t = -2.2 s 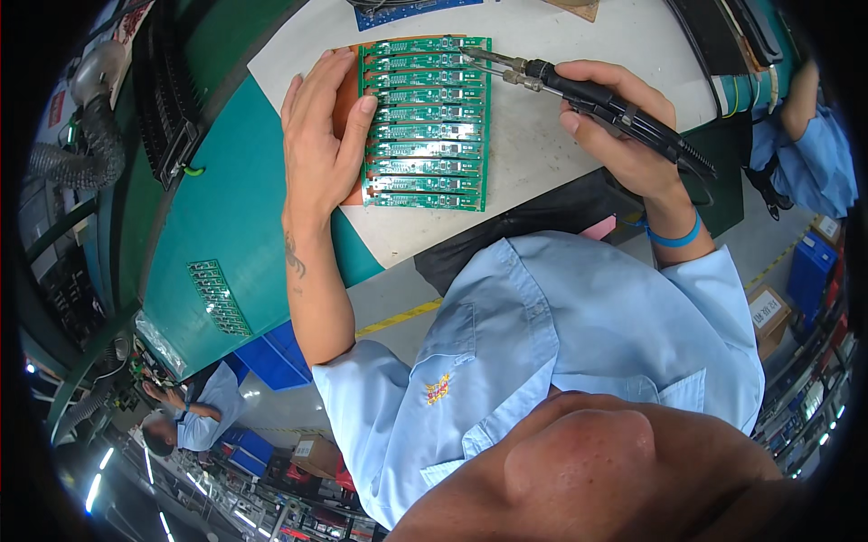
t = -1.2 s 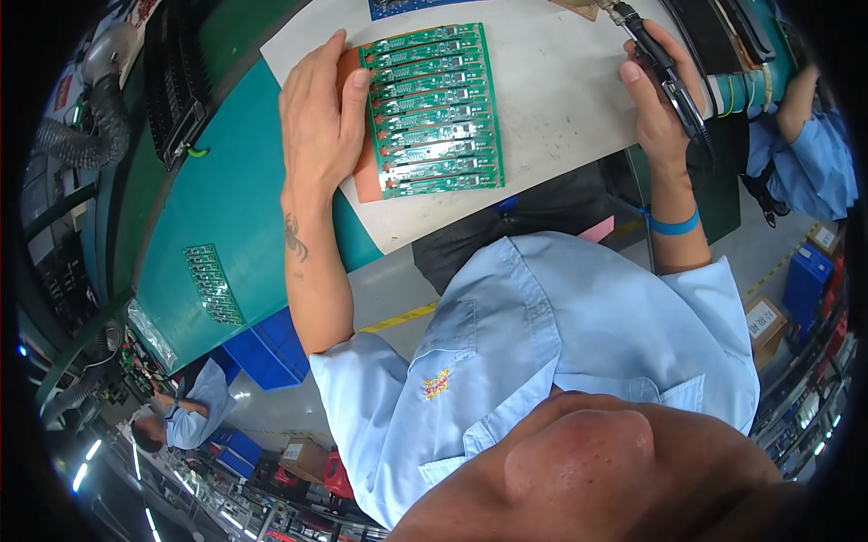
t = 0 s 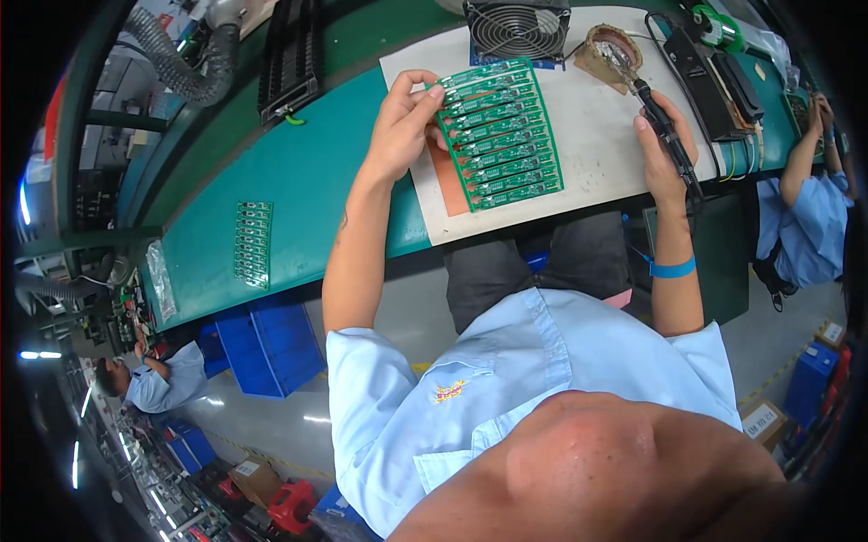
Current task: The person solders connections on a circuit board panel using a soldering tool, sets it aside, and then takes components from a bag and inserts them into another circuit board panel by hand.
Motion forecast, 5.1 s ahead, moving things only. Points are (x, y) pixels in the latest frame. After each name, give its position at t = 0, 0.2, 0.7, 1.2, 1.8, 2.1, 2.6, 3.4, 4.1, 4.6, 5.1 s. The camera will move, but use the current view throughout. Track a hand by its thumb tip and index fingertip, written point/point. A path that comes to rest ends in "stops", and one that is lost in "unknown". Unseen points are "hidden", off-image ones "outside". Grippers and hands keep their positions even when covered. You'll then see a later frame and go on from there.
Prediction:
black soldering iron: (658, 122) (660, 125) (667, 134) (666, 129) (663, 126) (670, 117) (674, 93) (637, 66) stops
green circuit board panel: (499, 134) (434, 86) (357, 27) (384, 11) outside hidden hidden outside stops
left hand: (429, 93)/(429, 84) (340, 77)/(341, 70) (295, 62)/(303, 62) (342, 39)/(349, 40) (357, 10)/(362, 9) (388, 39)/(397, 32) (348, 195)/(335, 177) unknown
right hand: (636, 124)/(649, 98) (637, 123)/(649, 97) (633, 129)/(646, 100) (639, 134)/(653, 107) (646, 134)/(656, 109) (666, 126)/(676, 106) (679, 88)/(662, 68) (603, 116)/(593, 91) (588, 127)/(583, 99) (591, 124)/(586, 99) (594, 122)/(588, 96)

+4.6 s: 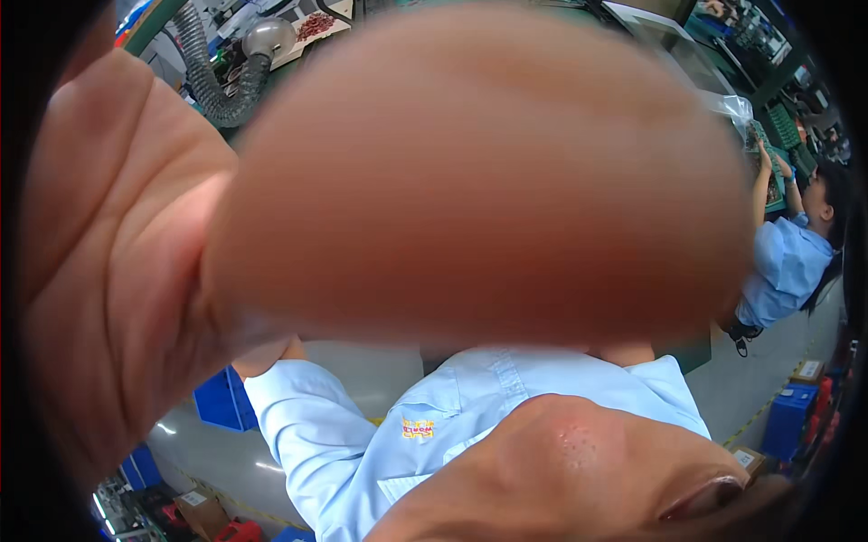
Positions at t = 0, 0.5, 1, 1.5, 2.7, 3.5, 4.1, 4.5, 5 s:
clear plastic bag of red components: hidden hidden hidden hidden hidden hidden hidden (248, 95) (235, 279)
right hand: (554, 194)/(551, 173) (556, 192)/(553, 170) (547, 191)/(543, 172) (535, 217)/(538, 192) (526, 232)/(531, 214) (524, 227)/(528, 214) (526, 228)/(529, 216) (532, 213)/(531, 199) (470, 253)/(459, 214)

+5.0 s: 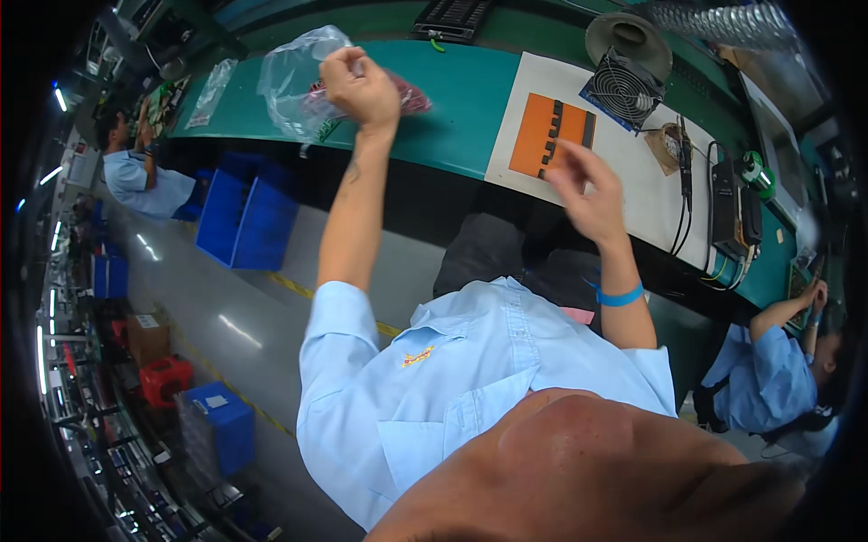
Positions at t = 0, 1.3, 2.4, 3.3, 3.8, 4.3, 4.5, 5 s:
clear plastic bag of red components: (339, 89) (418, 120) (450, 74) (450, 74) (450, 74) (450, 74) (450, 74) (419, 78)
small red capacitor: hidden hidden hidden hidden hidden (531, 117) (512, 112) (516, 110)
left hand: (364, 60)/(361, 53) (447, 141)/(423, 101) outside unknown
right hand: (552, 177)/(560, 142) (445, 107)/(443, 95) (609, 193)/(614, 178) (599, 191)/(606, 179) (603, 188)/(608, 178) (603, 193)/(606, 181) (608, 191)/(612, 180) (617, 190)/(621, 180)

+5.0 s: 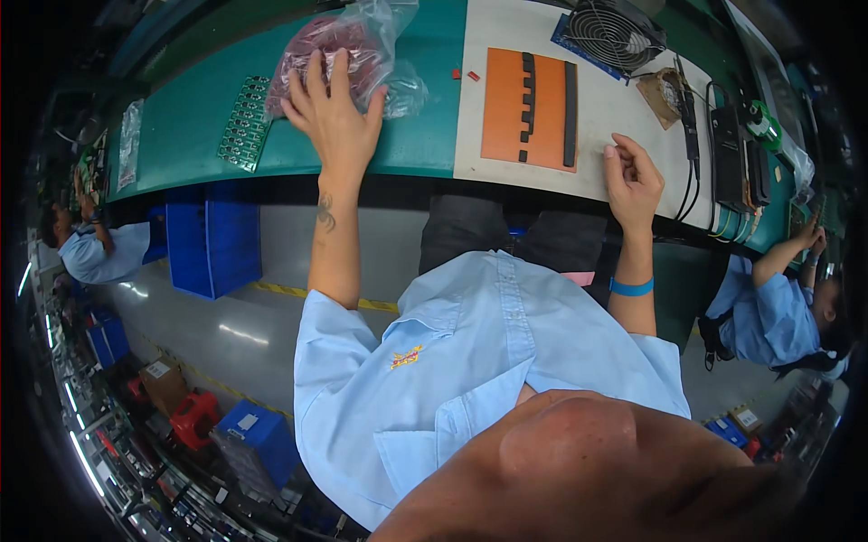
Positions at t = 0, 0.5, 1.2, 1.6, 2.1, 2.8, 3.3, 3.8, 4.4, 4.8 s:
green circuit board panel: (245, 122) (245, 122) (249, 122) (246, 142) (250, 171) (508, 157) (524, 161) (521, 164) (551, 192) (556, 191)
small red capacitor: (473, 76) (473, 76) (473, 79) (492, 74) (593, 107) (621, 138) (619, 159) (612, 152) (605, 133) (556, 166)
left hand: (386, 84)/(351, 47) (353, 69)/(313, 35) (279, 131)/(224, 145) (260, 153)/(212, 169) (230, 198)/(229, 189) (445, 172)/(445, 144) (477, 176)/(473, 140) (510, 217)/(501, 156) (517, 207)/(528, 170) (525, 212)/(540, 184)
right hand: (610, 152)/(613, 139) (571, 123)/(573, 105) (480, 82)/(480, 74) (500, 77)/(498, 75) (583, 121)/(580, 111) (617, 145)/(616, 130) (607, 171)/(611, 147) (595, 163)/(603, 138) (592, 146)/(604, 127) (542, 178)/(547, 154)

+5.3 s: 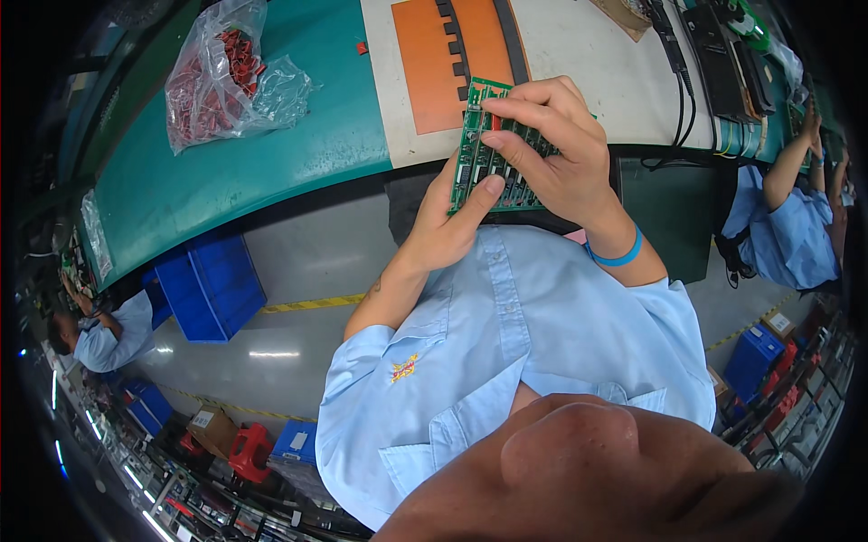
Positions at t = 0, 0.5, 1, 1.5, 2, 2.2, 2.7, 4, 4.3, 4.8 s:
green circuit board panel: (515, 149) (515, 150) (496, 150) (424, 160) (439, 151) (453, 152) (464, 145) (468, 153) (475, 152) (472, 138)
small red capacitor: (496, 122) (494, 122) (460, 127) (357, 148) (379, 135) (389, 129) (410, 125) (423, 132) (414, 130) (402, 116)
small red capacitor: (362, 47) (362, 47) (362, 47) (362, 47) (406, 77) (430, 81) (434, 125) (431, 134) (435, 129) (421, 114)
left hand: (494, 184)/(498, 138) (492, 186)/(498, 144) (484, 189)/(491, 149) (395, 199)/(396, 155) (411, 186)/(416, 145) (419, 182)/(427, 141) (442, 179)/(443, 137) (454, 190)/(458, 143) (445, 189)/(452, 145) (432, 169)/(445, 124)
right hand: (490, 140)/(483, 111) (490, 140)/(480, 115) (466, 147)/(451, 122) (384, 46)/(370, 21) (415, 90)/(395, 66) (437, 90)/(422, 72) (446, 133)/(434, 119) (445, 143)/(439, 129) (466, 110)/(461, 78) (513, 216)/(500, 101)

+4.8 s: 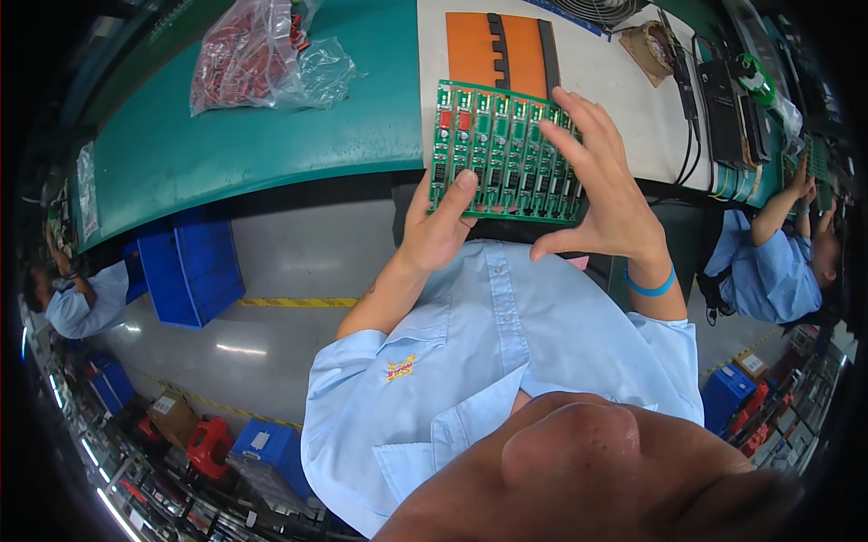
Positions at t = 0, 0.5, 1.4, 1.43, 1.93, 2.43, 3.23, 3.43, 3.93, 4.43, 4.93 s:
green circuit board panel: (507, 153) (499, 123) (545, 78) (543, 80) (538, 84) (524, 76) (516, 78) (523, 76) (520, 78) (517, 84) (459, 101)
green circuit board panel: hidden (166, 6) (190, 7) (191, 7) (194, 2) (146, 73) (157, 130) stops
small red capacitor: (445, 121) (430, 83) (534, 28) (532, 31) (525, 39) (494, 23) (477, 22) (487, 19) (483, 22) (475, 29) (389, 62)
small red capacitor: (464, 122) (450, 85) (544, 34) (543, 37) (536, 44) (509, 31) (492, 29) (501, 26) (498, 29) (490, 35) (407, 64)
handful of red capacitors: hidden hidden hidden hidden hidden hidden hidden (273, 22) (285, 21) (404, 13) (397, 15)
left hand: (464, 176)/(480, 136) (448, 159)/(466, 112) (186, 16)/(156, 47) (191, 13)/(160, 43) (181, 14)/(154, 42) (147, 89)/(122, 113) (306, 54)/(305, 42) (278, 49)/(277, 43) (300, 53)/(304, 48) (393, 32)/(406, 10) (398, 145)/(397, 106)
right hand: (532, 232)/(542, 123) (523, 209)/(544, 99) (532, 147)/(594, 82) (532, 148)/(593, 83) (529, 152)/(588, 86) (523, 144)/(578, 78) (522, 140)/(569, 73) (521, 141)/(571, 72) (519, 142)/(571, 73) (523, 150)/(570, 75) (492, 171)/(500, 74)

